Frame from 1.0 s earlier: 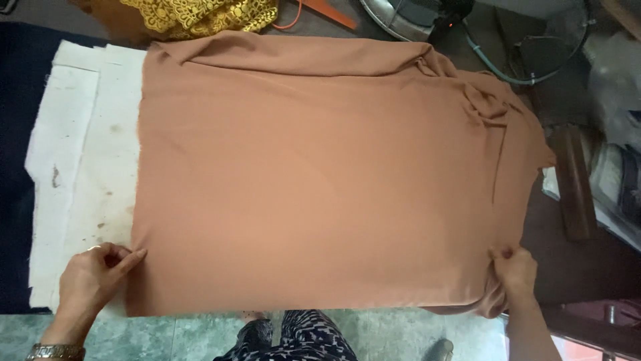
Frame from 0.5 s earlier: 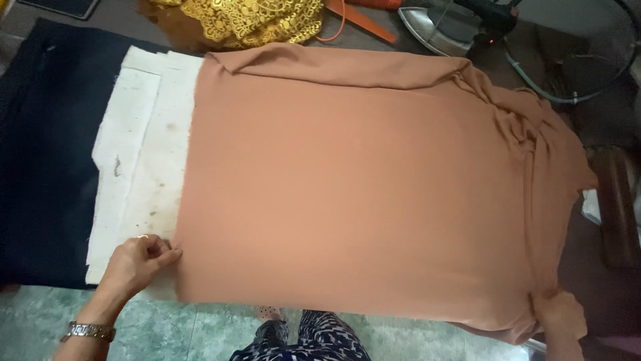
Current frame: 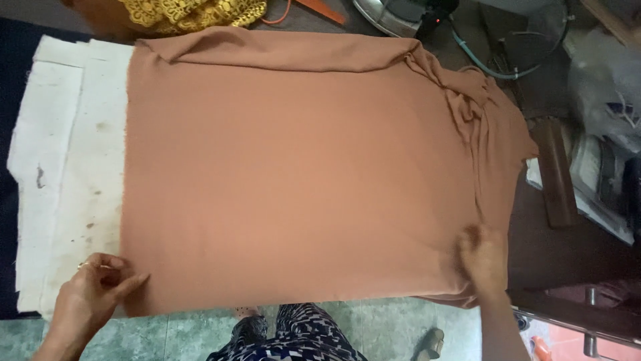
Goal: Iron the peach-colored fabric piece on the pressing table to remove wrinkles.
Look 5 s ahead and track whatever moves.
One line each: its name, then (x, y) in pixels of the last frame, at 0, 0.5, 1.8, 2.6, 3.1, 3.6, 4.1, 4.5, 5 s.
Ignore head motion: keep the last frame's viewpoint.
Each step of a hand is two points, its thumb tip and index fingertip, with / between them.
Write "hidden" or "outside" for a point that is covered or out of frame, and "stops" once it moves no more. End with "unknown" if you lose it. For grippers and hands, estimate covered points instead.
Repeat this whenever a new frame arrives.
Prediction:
peach-colored fabric: (316, 172) (291, 172) stops
steam iron with red knob: (401, 14) (401, 14) (398, 4) (427, 183) (394, 228) (259, 232) (147, 248) (302, 235) (420, 226)
left hand: (141, 277)/(124, 275) (149, 233)/(131, 224) (160, 215)/(139, 184) (162, 206)/(141, 176) (123, 245)/(107, 205) (94, 231)/(93, 204) (42, 222)/(67, 206) (69, 235)/(72, 211) (82, 238)/(76, 214)
right hand: (463, 235)/(475, 229) (435, 193)/(439, 187) outside (427, 180)/(448, 178) (381, 227)/(417, 226) (226, 239)/(269, 232) (91, 272)/(158, 250) (274, 253)/(312, 242) (410, 221)/(448, 227)

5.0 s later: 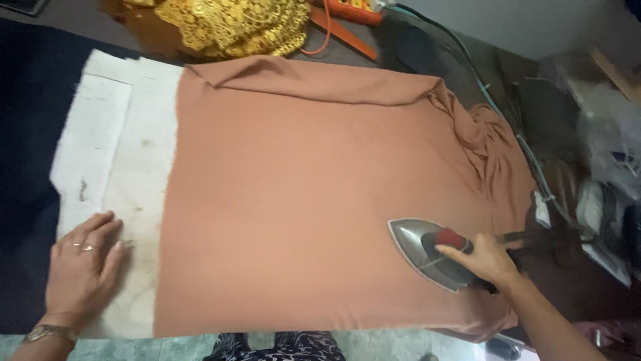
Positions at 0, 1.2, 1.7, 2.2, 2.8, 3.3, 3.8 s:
steam iron with red knob: (446, 256) (195, 241) (376, 223) (447, 234) (317, 207) (208, 201) (307, 262)
left hand: (122, 248)/(118, 223) (87, 241)/(98, 223) (96, 243)/(102, 227) (100, 242)/(105, 227) (98, 241)/(105, 229) (87, 240)/(98, 228) (86, 241)/(97, 227)
right hand: (436, 250)/(473, 259) (143, 252)/(193, 235) (361, 215)/(395, 222) (441, 217)/(469, 233) (294, 199)/(333, 206) (154, 205)/(210, 188) (285, 282)/(316, 266)

